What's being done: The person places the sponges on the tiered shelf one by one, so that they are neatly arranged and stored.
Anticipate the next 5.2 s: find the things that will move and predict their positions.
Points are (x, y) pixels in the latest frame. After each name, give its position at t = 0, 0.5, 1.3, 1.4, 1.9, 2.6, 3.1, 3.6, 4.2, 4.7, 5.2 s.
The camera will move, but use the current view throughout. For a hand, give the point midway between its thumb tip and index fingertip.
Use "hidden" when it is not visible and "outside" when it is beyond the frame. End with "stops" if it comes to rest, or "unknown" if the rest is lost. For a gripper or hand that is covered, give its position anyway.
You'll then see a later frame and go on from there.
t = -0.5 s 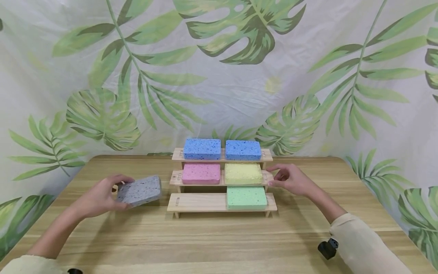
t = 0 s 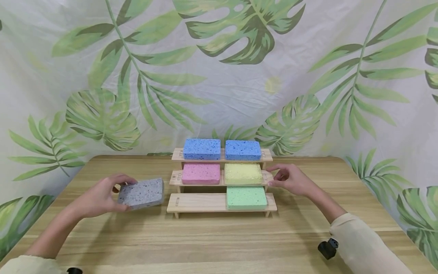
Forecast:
gray speckled sponge: (142, 193) (145, 196) (153, 199) (154, 200) (164, 200) (181, 202) (190, 203) (197, 203) (198, 203) (200, 199) hidden
left hand: (129, 196) (131, 198) (140, 200) (141, 200) (150, 200) (167, 201) (176, 202) (182, 203) stops

